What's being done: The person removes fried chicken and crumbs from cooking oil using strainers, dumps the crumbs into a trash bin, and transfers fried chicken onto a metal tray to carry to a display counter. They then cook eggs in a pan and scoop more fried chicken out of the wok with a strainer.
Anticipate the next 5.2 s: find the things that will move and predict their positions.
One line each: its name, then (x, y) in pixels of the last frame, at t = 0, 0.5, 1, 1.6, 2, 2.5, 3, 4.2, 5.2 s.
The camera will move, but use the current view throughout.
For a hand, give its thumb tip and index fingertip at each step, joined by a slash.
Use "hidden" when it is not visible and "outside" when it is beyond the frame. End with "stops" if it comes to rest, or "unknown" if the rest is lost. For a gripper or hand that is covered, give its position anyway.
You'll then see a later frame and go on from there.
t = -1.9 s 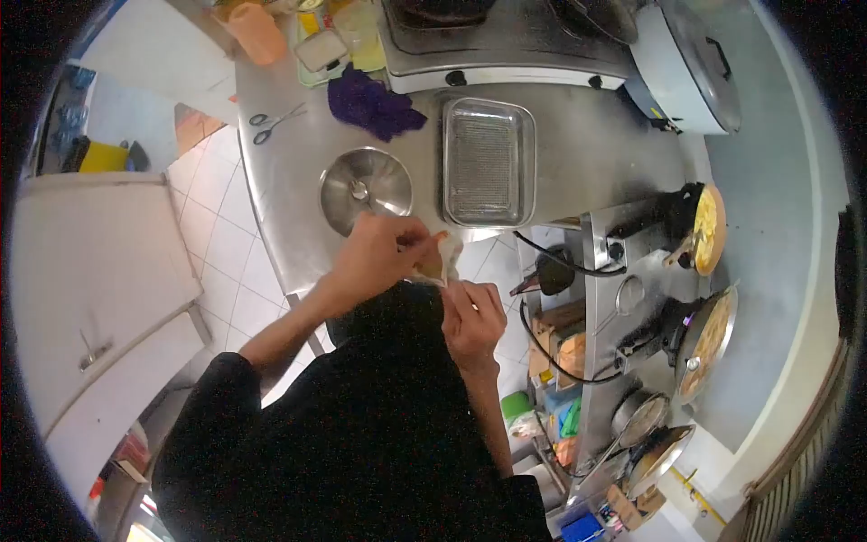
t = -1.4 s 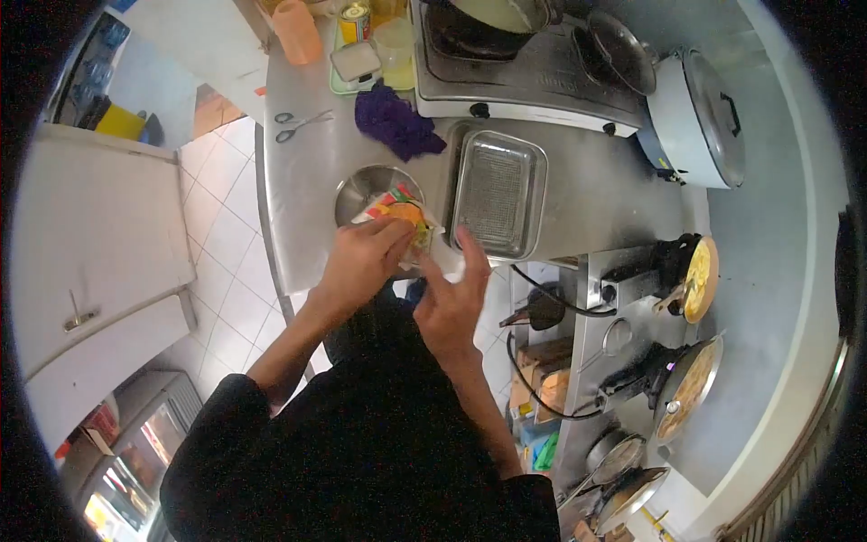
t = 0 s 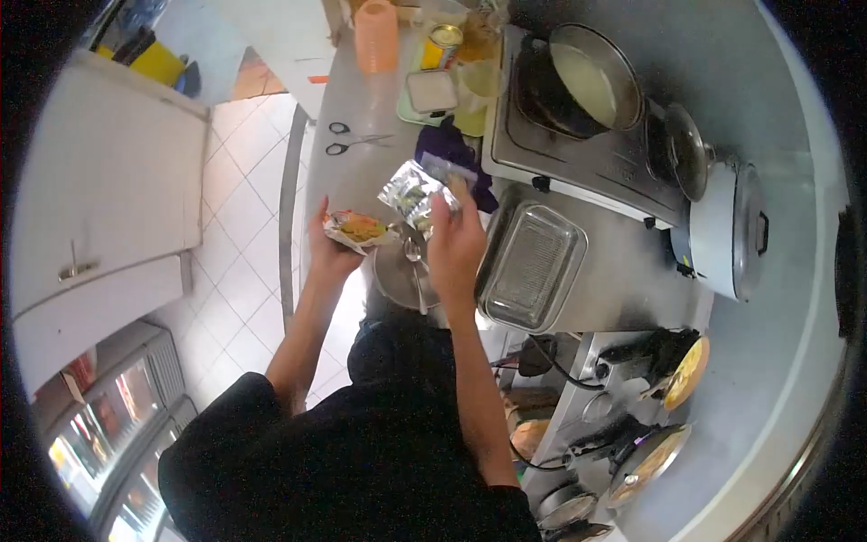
instant noodle packet: (356, 230) (381, 190) (603, 34) (615, 29) (595, 17) outside (373, 170) hidden hidden
seasoning sachets: (423, 187) (408, 162) (408, 162) (408, 162) (408, 162) (408, 162) (408, 162) hidden hidden
yellow noodle block: hidden hidden hidden hidden (633, 59) (596, 81) (596, 81) hidden hidden
left hand: (327, 191)/(351, 204) (350, 128)/(375, 145) outside outside outside outside (368, 162)/(371, 160) (413, 218)/(389, 182) (552, 472)/(565, 465)
right hand: (436, 207)/(440, 203) (422, 218)/(415, 188) (614, 60)/(609, 58) (641, 39)/(628, 46) (648, 47)/(636, 55) (644, 132)/(644, 131) (531, 143)/(534, 144) (436, 201)/(437, 193) (530, 530)/(525, 533)

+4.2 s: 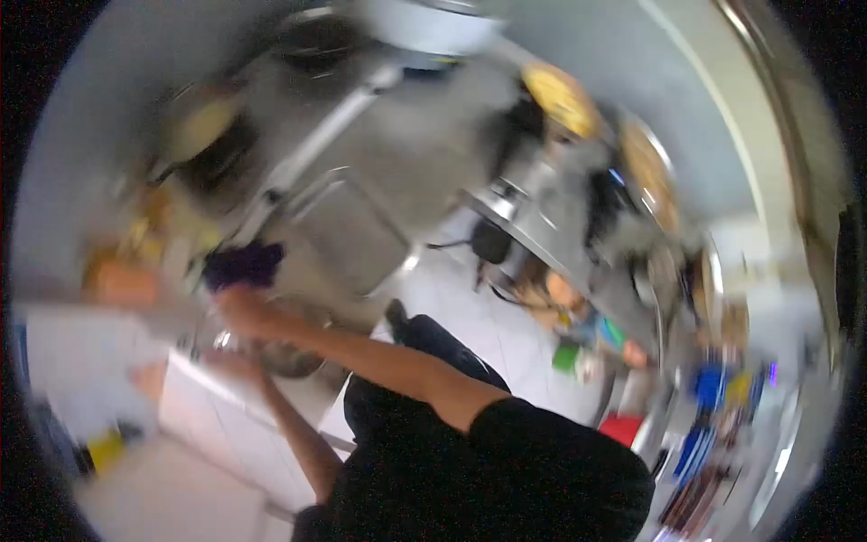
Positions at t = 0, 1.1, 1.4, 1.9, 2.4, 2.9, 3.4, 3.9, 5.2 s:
small mesh skimmer with thin handle: hidden (664, 269) (664, 269) (680, 202) (642, 189) (628, 163) (661, 186) (678, 186) (630, 182)
left hand: (233, 334)/(208, 336) (588, 292)/(588, 275) (587, 295)/(584, 288) (473, 340)/(466, 341) (452, 410)/(446, 415) (451, 393)/(444, 398) (456, 384)/(449, 386) (453, 385)/(448, 386) (496, 408)/(491, 409)
right hand: (226, 310)/(223, 305) (664, 326)/(665, 331) (676, 315)/(669, 315) (691, 256)/(694, 246) (682, 219)/(675, 219) (679, 206)/(673, 203) (689, 230)/(688, 228) (696, 245)/(692, 240) (682, 208)/(675, 208)

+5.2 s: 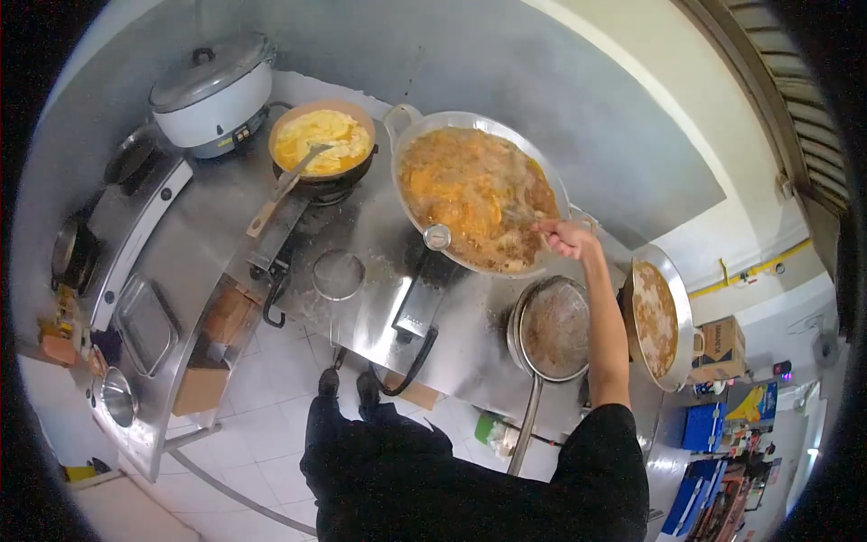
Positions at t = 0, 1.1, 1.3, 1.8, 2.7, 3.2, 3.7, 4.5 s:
small mesh skimmer with thin handle: (474, 206) (542, 179) (540, 193) (626, 283) (579, 331) (596, 327) (561, 339) (587, 205)
large strainer with thick steel handle: (557, 329) (557, 329) (557, 329) (557, 329) (565, 340) (560, 315) (579, 313) (494, 104)
left hand: (322, 492)/(319, 492) (297, 476)/(295, 475) (294, 444)/(293, 445) (406, 334)/(407, 337) (536, 436)/(530, 440) (515, 438)/(508, 441) (537, 448)/(524, 443) (457, 252)/(428, 258)
right hand: (544, 224)/(535, 225) (570, 254)/(569, 251) (580, 275)/(570, 270) (600, 418)/(611, 401) (597, 423)/(605, 404) (583, 434)/(583, 419) (560, 440)/(565, 427) (604, 306)/(605, 291)

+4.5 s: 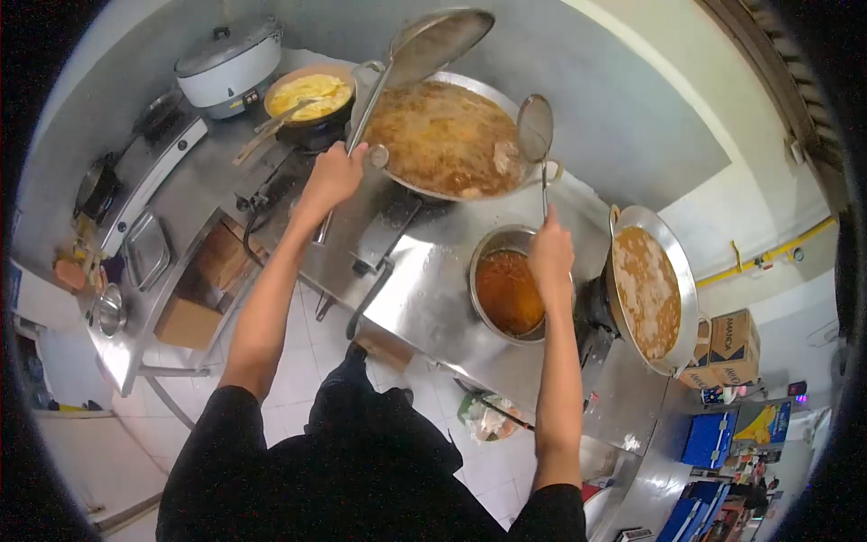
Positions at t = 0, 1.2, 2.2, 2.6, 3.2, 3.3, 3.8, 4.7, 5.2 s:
small mesh skimmer with thin handle: (535, 127) (482, 122) (455, 102) (478, 123) (537, 63) (547, 70) (597, 106) (612, 218) (508, 155)
large strainer with thick steel handle: (439, 45) (424, 73) (445, 112) (442, 115) (458, 114) (458, 111) (492, 113) (532, 283) (525, 284)
batch of fried chicken pieces: hidden (492, 139) (464, 121) (462, 121) (465, 120) (462, 120) (489, 115) (528, 280) (525, 292)
left hand: (364, 143)/(346, 156) (350, 133)/(334, 147) (423, 132)/(423, 143) (425, 159)/(413, 164) (418, 199)/(412, 198) (419, 199)/(416, 198) (452, 269)/(445, 262) (448, 404)/(441, 400) (294, 320)/(300, 321)
right hand: (549, 224)/(552, 210) (520, 158)/(511, 158) (496, 131)/(498, 132) (523, 146)/(525, 152) (562, 171)/(564, 163) (568, 175)/(564, 170) (639, 215)/(622, 203) (628, 346)/(620, 334) (529, 208)/(532, 196)

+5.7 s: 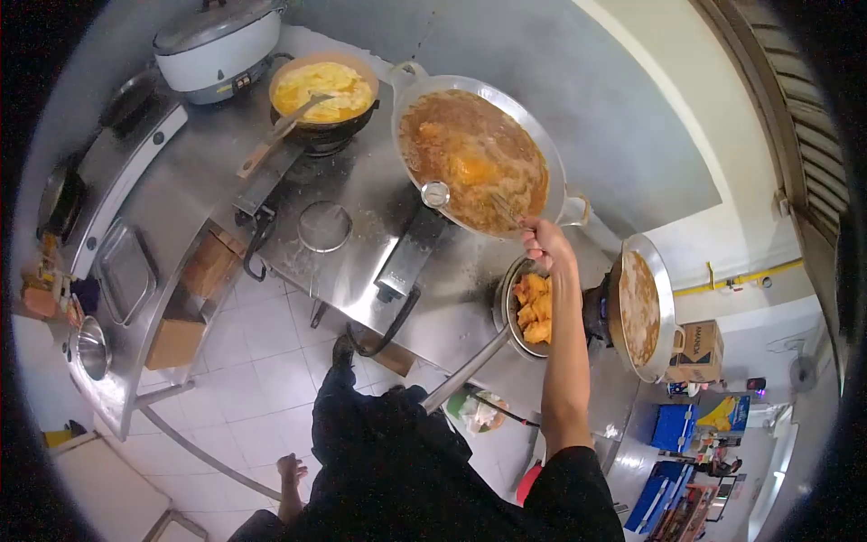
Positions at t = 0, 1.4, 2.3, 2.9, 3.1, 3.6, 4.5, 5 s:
small mesh skimmer with thin handle: (474, 173) (489, 144) (604, 251) (581, 323) (582, 322) (594, 322) (600, 324) (587, 312)
clump of fried chicken pieces: (471, 167) (483, 137) (582, 217) (555, 288) (555, 286) (565, 293) (566, 303) (551, 298)
left hand: (290, 446)/(293, 450) (288, 400)/(288, 400) (486, 386)/(474, 391) (504, 419)/(492, 417) (504, 416)/(492, 419) (499, 416)/(489, 415) (504, 413)/(490, 417) (509, 410)/(496, 414)
right hand: (530, 221)/(518, 221) (523, 209)/(513, 206) (627, 351)/(617, 343) (611, 374)/(603, 372) (614, 366)/(605, 365) (621, 382)/(612, 374) (612, 389)/(610, 379) (580, 405)/(589, 383)

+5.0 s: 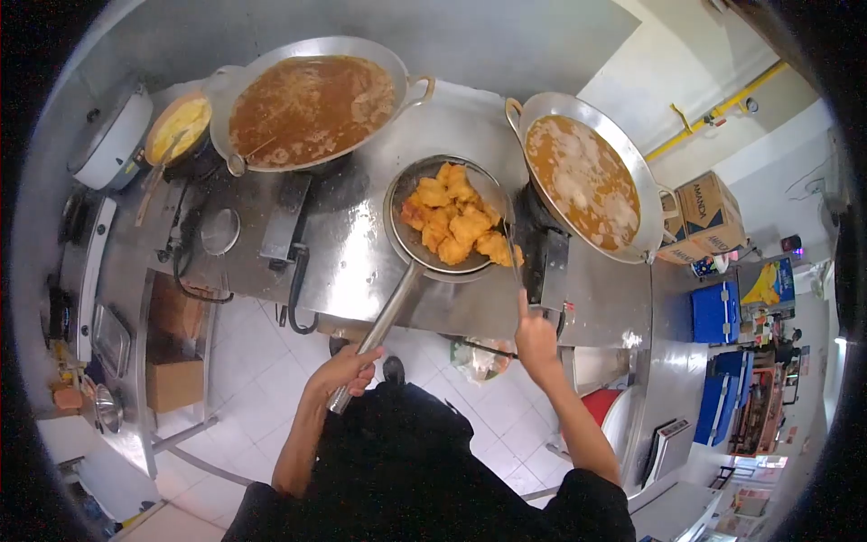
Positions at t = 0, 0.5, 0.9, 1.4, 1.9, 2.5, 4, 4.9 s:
small mesh skimmer with thin handle: (485, 196) (493, 173) (526, 171) (547, 298) (511, 226) (499, 193) (237, 97) (249, 97)
left hand: (386, 346)/(374, 355) (390, 354)/(379, 355) (381, 366)/(367, 359) (316, 362)/(316, 367) (307, 354)/(310, 359) (296, 357)/(299, 363) (243, 392)/(238, 391) (233, 375)/(228, 373)
right hand: (529, 319)/(528, 286) (549, 303)/(549, 274) (534, 308)/(533, 286) (525, 407)/(520, 394) (501, 335)/(498, 323) (514, 334)/(519, 315) (292, 108)/(285, 111) (284, 115)/(278, 118)

